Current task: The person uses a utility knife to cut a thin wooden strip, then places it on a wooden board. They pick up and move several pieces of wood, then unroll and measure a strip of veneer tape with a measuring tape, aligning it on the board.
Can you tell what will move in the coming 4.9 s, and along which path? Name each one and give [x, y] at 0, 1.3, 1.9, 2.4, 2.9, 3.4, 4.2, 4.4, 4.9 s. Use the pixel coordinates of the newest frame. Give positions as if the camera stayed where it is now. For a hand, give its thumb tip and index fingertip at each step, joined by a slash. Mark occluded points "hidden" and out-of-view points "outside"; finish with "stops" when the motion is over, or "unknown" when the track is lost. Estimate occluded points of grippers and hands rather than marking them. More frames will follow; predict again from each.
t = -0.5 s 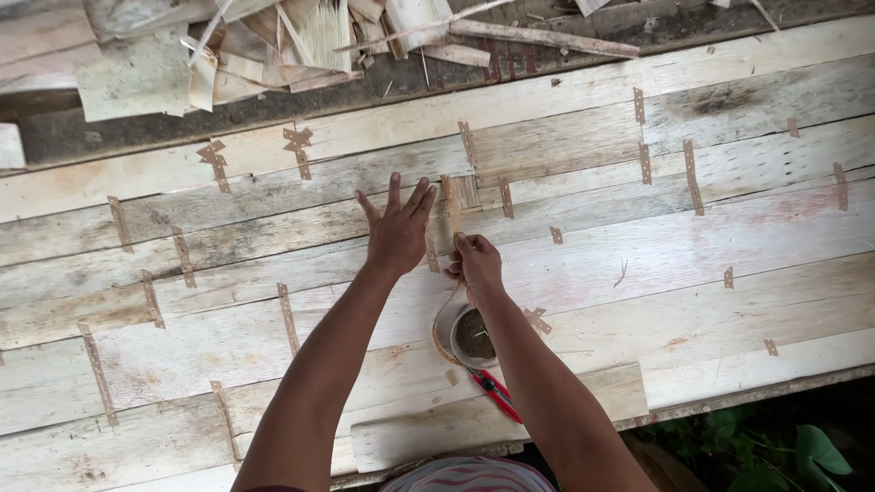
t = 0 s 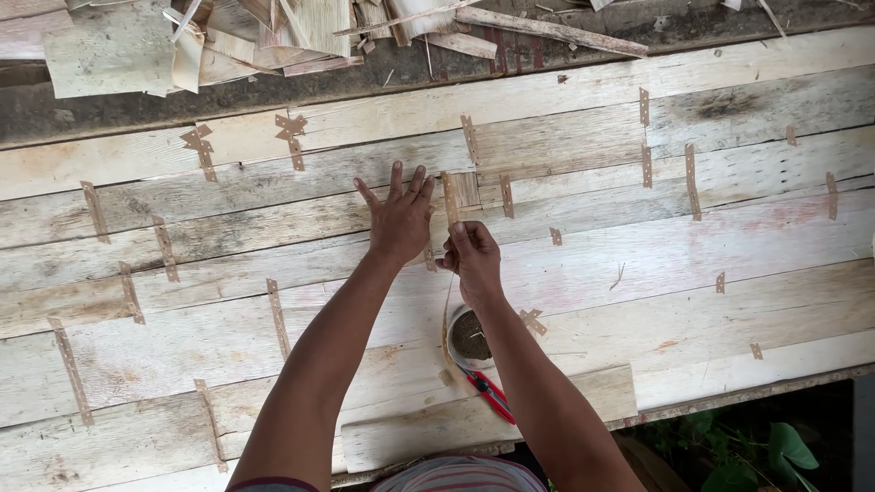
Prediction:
long perforated brown veneer tape strip: [454, 246] [448, 280] [468, 283] [460, 296] [457, 300] [500, 289] [493, 367] [500, 368] [511, 357]
left hand: [430, 208]/[433, 179] [454, 210]/[447, 175] [456, 211]/[448, 174] [451, 220]/[451, 174] [452, 228]/[450, 175] [486, 225]/[479, 209] [473, 327]/[473, 321] [470, 319]/[469, 312] [492, 382]/[508, 345]
right hand: [456, 222]/[452, 231] [454, 233]/[451, 244] [476, 248]/[476, 255] [452, 214]/[474, 211] [458, 208]/[477, 205] [508, 290]/[500, 265] [507, 387]/[505, 392] [513, 389]/[508, 396] [516, 357]/[511, 362]

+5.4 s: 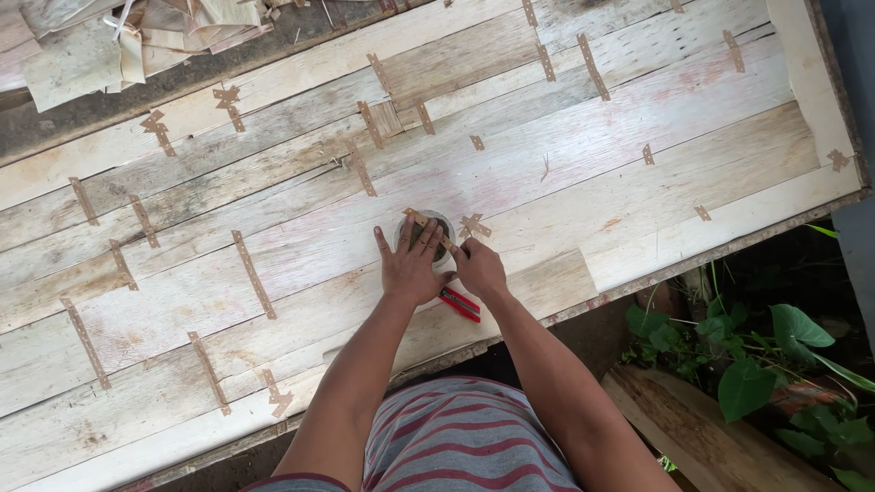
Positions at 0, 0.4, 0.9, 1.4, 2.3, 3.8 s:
long perforated brown veneer tape strip: [451, 247] [476, 264] [497, 230] [427, 170] [412, 155] [410, 153]
left hand: [454, 273]/[440, 228] [458, 272]/[440, 226] [454, 210]/[449, 221] [379, 106]/[387, 107] [385, 92]/[387, 79] [384, 96]/[382, 94]
right hand: [454, 248]/[458, 257] [489, 275]/[492, 286] [504, 229]/[495, 237] [438, 177]/[434, 193] [412, 152]/[411, 166] [409, 153]/[409, 166]

